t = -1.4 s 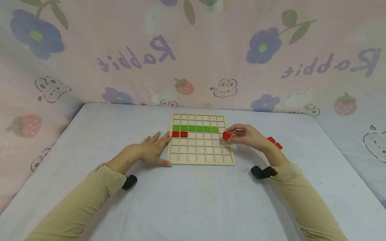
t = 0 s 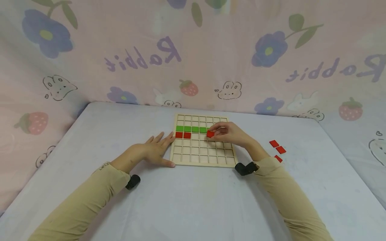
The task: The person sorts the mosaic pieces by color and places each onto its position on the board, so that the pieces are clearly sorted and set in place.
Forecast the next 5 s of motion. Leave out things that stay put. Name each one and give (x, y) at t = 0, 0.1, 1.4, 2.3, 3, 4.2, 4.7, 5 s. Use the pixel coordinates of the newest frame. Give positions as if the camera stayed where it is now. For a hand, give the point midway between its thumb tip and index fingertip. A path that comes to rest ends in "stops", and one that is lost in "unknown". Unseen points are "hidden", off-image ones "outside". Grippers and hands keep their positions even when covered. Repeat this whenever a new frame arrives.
red square mosaic tile: (210, 134) (209, 134) (197, 135) stops
right hand: (212, 136) (210, 136) (198, 136) (199, 136) (208, 134) (223, 136) (230, 137) (235, 138)

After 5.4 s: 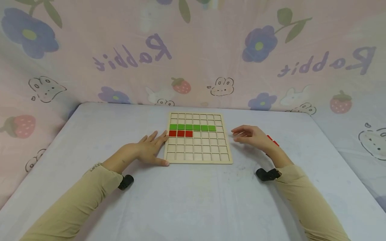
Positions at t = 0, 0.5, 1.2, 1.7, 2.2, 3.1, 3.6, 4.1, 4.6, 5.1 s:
red square mosaic tile: (271, 154) (271, 154) (271, 154) (271, 154) (271, 154) (271, 156) (269, 154) (263, 151) (256, 146) (250, 142)
right hand: (236, 135) (246, 138) (256, 140) (262, 142) (267, 144) (274, 157) (272, 156) (266, 152) (259, 148) (252, 143)

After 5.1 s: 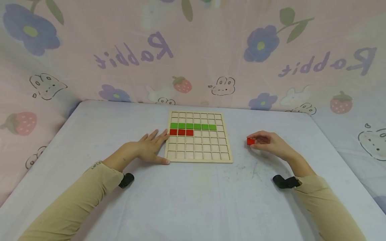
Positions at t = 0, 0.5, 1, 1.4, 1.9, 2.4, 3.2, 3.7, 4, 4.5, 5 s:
red square mosaic tile: (250, 141) (243, 137) (236, 135) (231, 134) (225, 132) (217, 130) (206, 130) (201, 131) (199, 132) stops
right hand: (252, 143) (245, 139) (237, 136) (233, 135) (226, 133) (218, 131) (206, 131) (202, 132) (199, 133) (199, 133) (204, 130)

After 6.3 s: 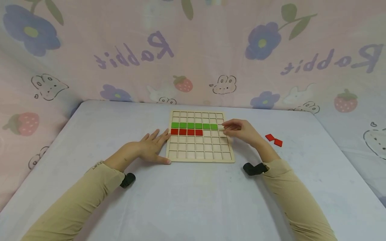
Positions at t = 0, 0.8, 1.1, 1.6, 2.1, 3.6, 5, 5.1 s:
red square mosaic tile: (270, 137) (270, 137) (270, 137) (270, 137) (270, 137) (270, 137) (258, 136) (257, 136)
right hand: (225, 128) (238, 129) (244, 129) (254, 128) (262, 129) (272, 135) (262, 135) (261, 135)

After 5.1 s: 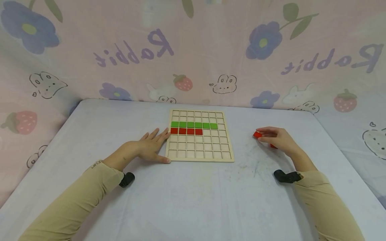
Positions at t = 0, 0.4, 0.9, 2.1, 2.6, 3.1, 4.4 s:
red square mosaic tile: (257, 135) (253, 133) (246, 132) (229, 128) (223, 128) (218, 128) (207, 132)
right hand: (261, 134) (256, 133) (249, 132) (232, 128) (225, 128) (220, 128) (209, 131)

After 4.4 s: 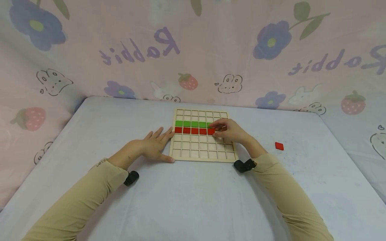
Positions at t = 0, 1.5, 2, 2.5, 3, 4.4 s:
right hand: (214, 131) (228, 131) (237, 133) (246, 135) (256, 136) (276, 141)

